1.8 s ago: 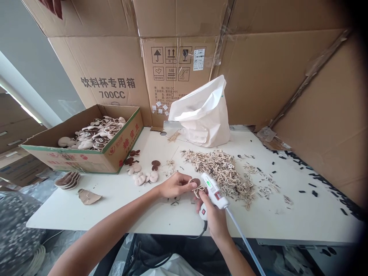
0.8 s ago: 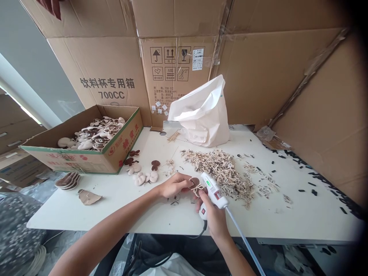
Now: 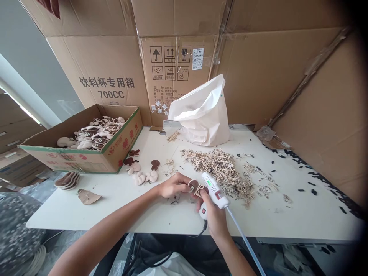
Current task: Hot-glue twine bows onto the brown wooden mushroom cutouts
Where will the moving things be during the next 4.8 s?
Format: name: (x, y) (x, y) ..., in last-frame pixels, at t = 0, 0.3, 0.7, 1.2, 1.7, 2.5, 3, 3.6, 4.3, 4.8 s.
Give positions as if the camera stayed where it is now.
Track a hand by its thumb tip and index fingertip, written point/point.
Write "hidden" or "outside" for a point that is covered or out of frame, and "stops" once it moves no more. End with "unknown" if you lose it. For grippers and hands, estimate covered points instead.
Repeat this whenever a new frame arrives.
left hand: (192, 190)/(194, 197) (193, 188)/(195, 196) (193, 188)/(193, 196) (192, 188)/(193, 195) (193, 187)/(190, 194) (198, 182)/(193, 195) (198, 184)/(194, 195) (197, 184)/(188, 195) (192, 176)/(188, 196) (197, 181)/(193, 196)

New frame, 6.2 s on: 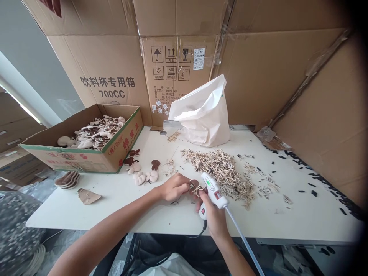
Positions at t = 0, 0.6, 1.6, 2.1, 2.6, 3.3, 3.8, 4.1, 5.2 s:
brown cutout with twine bow: (195, 186) (197, 184) (131, 119) (89, 125) (88, 125) hidden hidden hidden hidden
brown bunny-shaped cutout: (155, 164) (155, 164) (155, 164) (155, 164) (155, 164) (155, 164) (158, 160) (172, 147) (187, 165)
left hand: (191, 185)/(190, 196) (197, 181)/(193, 196) (133, 116)/(126, 121) (95, 121)/(91, 127) (87, 117)/(90, 123) (161, 158)/(160, 156) (162, 163)/(163, 162) (172, 148)/(172, 146) (186, 165)/(186, 163)

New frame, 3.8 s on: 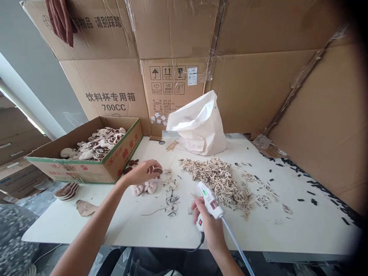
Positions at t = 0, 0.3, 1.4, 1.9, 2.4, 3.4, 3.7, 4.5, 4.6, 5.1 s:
brown bunny-shaped cutout: (156, 170) (169, 157) (184, 174) (185, 176) (188, 180) (188, 181) (189, 181) (188, 179) (188, 179) (189, 183)
left hand: (160, 173)/(161, 172) (169, 158)/(169, 156) (183, 175)/(183, 172) (185, 177)/(184, 174) (187, 181)/(187, 177) (188, 182)/(188, 178) (188, 182)/(188, 178) (188, 181)/(187, 178) (187, 181)/(187, 178) (188, 184)/(185, 181)
right hand: (197, 198)/(196, 207) (197, 198)/(195, 207) (197, 198)/(192, 206) (197, 199)/(193, 210) (195, 201)/(193, 215) (197, 202)/(196, 217) (196, 204)/(196, 217) (196, 203)/(195, 216) (196, 202)/(194, 215) (202, 197)/(198, 205)

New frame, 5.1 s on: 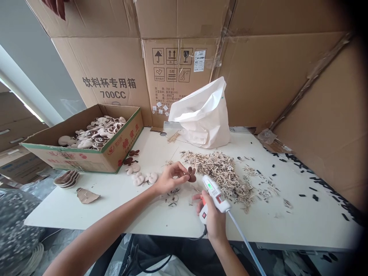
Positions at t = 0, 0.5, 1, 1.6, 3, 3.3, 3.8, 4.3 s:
brown bunny-shaped cutout: (191, 175) (197, 182) (204, 187) (202, 187) stops
small beige twine piece: hidden hidden hidden (190, 179) (187, 167) (188, 167) (187, 170) (187, 171)
left hand: (190, 176)/(187, 173) (195, 186)/(192, 183) (190, 187)/(198, 186) (189, 178)/(192, 178) (186, 166)/(184, 168) stops
right hand: (203, 189)/(199, 197) (201, 189)/(202, 191) stops

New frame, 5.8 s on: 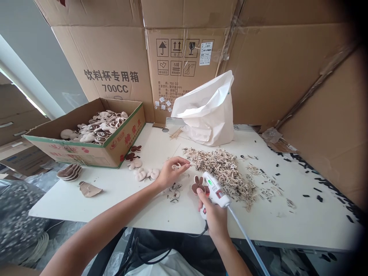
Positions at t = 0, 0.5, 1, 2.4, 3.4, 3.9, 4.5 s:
white hot glue gun: (214, 191) (205, 191) stops
brown bunny-shaped cutout: (198, 186) (190, 188) stops
right hand: (199, 187)/(200, 190) (193, 191)/(195, 196) stops

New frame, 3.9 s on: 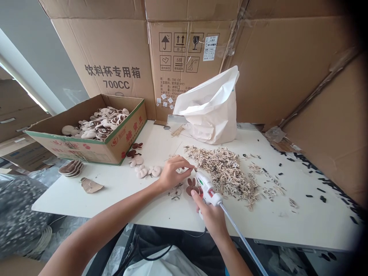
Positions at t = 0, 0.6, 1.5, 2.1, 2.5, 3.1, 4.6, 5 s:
white hot glue gun: (207, 189) (208, 190) (208, 189) (216, 190) (222, 191) stops
brown bunny-shaped cutout: (192, 187) (193, 187) (193, 186) (200, 184) (206, 183) (205, 182) stops
small beige twine piece: (195, 169) (195, 169) (194, 168) (189, 169) (197, 173) hidden (198, 180) (200, 181)
left hand: (192, 168)/(196, 167) (192, 169)/(197, 168) (192, 167)/(195, 168) (189, 168)/(190, 168) (194, 175)/(195, 174) (189, 168)/(195, 161) (198, 180)/(196, 179) (199, 181)/(196, 180)
right hand: (194, 189)/(195, 192) (194, 189)/(195, 192) (194, 190)/(195, 194) (200, 186)/(200, 190) (206, 184)/(208, 187) stops

